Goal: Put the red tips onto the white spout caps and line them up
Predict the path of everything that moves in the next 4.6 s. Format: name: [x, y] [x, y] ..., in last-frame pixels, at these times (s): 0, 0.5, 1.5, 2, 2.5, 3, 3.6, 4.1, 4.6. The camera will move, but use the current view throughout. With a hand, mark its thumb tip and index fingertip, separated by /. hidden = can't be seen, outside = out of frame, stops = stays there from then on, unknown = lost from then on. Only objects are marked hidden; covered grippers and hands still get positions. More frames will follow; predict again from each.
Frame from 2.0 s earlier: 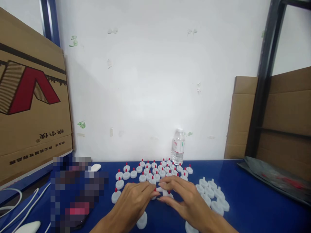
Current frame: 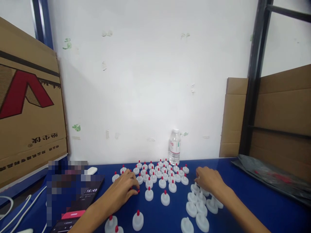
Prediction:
white spout cap: [198, 182] [191, 168] [178, 168] [161, 185] [158, 192] [156, 193] [181, 166] [195, 174] [189, 178]
small red tip: hidden [141, 203] [139, 212] [148, 188] [151, 189] [151, 194] [176, 165] [194, 168] [190, 173]
left hand: [137, 192]/[139, 193] [142, 196]/[142, 197] [140, 217]/[144, 216] [147, 190]/[150, 190] [152, 190]/[155, 194] [151, 191]/[150, 207] [137, 178]/[138, 184] [136, 183]/[138, 185] [136, 185]/[138, 189]
right hand: [199, 179]/[198, 176] [193, 167]/[188, 163] [178, 165]/[175, 162] [161, 191]/[156, 182] [156, 203]/[156, 192] [159, 202]/[158, 200] [180, 166]/[176, 165] [196, 170]/[196, 171] [200, 171]/[202, 174]

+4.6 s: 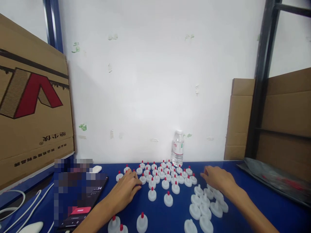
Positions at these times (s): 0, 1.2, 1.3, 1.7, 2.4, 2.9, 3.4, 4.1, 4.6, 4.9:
white spout cap: hidden [166, 185] [165, 190] [164, 190] [166, 193] [198, 161] [200, 176] [196, 176] stops
white spout cap: hidden hidden hidden hidden hidden [218, 195] [218, 195] [220, 196] [202, 165] [176, 171]
small red tip: hidden hidden hidden hidden [158, 192] [192, 159] [200, 171] [196, 171] stops
left hand: [139, 185]/[142, 189] [150, 189]/[159, 187] [154, 194]/[163, 194] [150, 190]/[160, 189] [154, 191]/[157, 195] [128, 178]/[132, 182] [134, 181]/[134, 187] [134, 174]/[137, 176] [141, 175]/[141, 178] [144, 177]/[147, 181]
right hand: [204, 173]/[206, 177] [166, 191]/[157, 174] [165, 196]/[155, 175] [163, 200]/[156, 179] [162, 203]/[157, 191] [194, 158]/[194, 158] [201, 172]/[201, 172] [219, 194]/[215, 190] [201, 163]/[199, 164] [176, 173]/[173, 164]

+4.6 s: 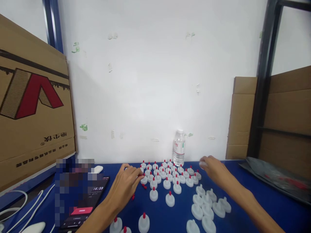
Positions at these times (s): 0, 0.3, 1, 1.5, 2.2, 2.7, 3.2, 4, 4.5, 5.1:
white spout cap: [203, 164] [178, 171] [164, 190] [166, 190] [194, 158] [206, 167] [203, 175] stops
white spout cap: hidden hidden hidden hidden hidden hidden hidden [188, 168] [164, 188] [163, 191]
small red tip: [142, 174] [145, 176] [152, 183] [159, 189] [189, 156] [205, 162] [204, 170] stops
left hand: [142, 174]/[142, 178] [145, 177]/[148, 181] [156, 189]/[159, 193] [157, 188]/[159, 198] [142, 185]/[145, 190] [142, 186]/[147, 189] [142, 189]/[143, 193] [144, 177]/[149, 178] [152, 187]/[160, 186] [156, 190]/[155, 199]
right hand: [203, 163]/[200, 163] [178, 173]/[174, 164] [161, 199]/[157, 183] [167, 199]/[160, 179] [190, 158]/[190, 157] [206, 165]/[205, 165] [202, 168]/[204, 173] [189, 171]/[188, 167] [163, 197]/[158, 183] [164, 199]/[154, 185]

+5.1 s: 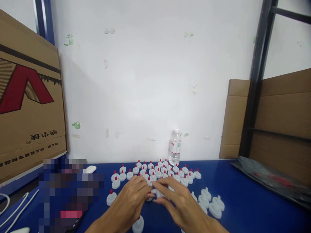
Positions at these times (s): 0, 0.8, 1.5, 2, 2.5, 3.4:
white spout cap: [159, 192] [185, 190] [182, 190] stops
white spout cap: [192, 198] [192, 198] [192, 198] [168, 176] [160, 189] [169, 180]
small red tip: [151, 191] [182, 183] stops
left hand: [151, 190]/[151, 200] [136, 185]/[140, 188] [135, 188]/[137, 193] [144, 180]/[149, 179] [149, 188]/[156, 186] [120, 180]/[125, 186]
right hand: [159, 199]/[150, 185] [182, 187]/[183, 186] [193, 201]/[189, 193] [169, 181]/[163, 170] [158, 201]/[156, 181] [165, 181]/[164, 180]

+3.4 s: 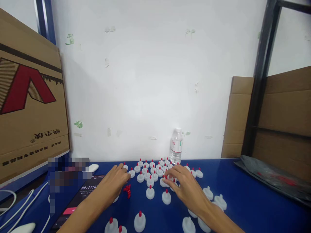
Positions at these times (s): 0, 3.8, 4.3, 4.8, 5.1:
small red tip: hidden hidden hidden [193, 173] [198, 168]

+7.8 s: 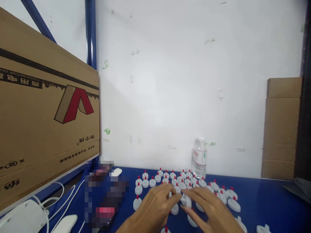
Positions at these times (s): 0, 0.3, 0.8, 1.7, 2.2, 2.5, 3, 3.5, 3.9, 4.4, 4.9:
white spout cap: [186, 201] [187, 200] [188, 208] [239, 182] [238, 189] stops
white spout cap: outside outside outside outside outside outside [259, 225] [234, 184] [215, 176] [189, 200] [190, 202]
small red tip: hidden [178, 196] [180, 204] [236, 177] [238, 183] stops
small red tip: hidden hidden hidden hidden hidden hidden hidden hidden [159, 190] [168, 195] [179, 200]
left hand: [168, 198]/[182, 198] [173, 196]/[180, 196] [172, 202]/[178, 212] [148, 209]/[150, 203] [150, 203]/[150, 208] [150, 206]/[150, 210] [155, 209]/[155, 206] [152, 203]/[156, 196] [154, 199]/[156, 203] [170, 199]/[180, 199] [174, 200]/[184, 201]
right hand: [187, 207]/[181, 192] [187, 208]/[181, 191] [185, 215]/[181, 197] [236, 179]/[235, 179] [240, 180]/[242, 184] outside/[252, 213] outside/[250, 222] [232, 184]/[228, 182] [214, 176]/[211, 174] [188, 209]/[183, 194] [185, 210]/[186, 201]

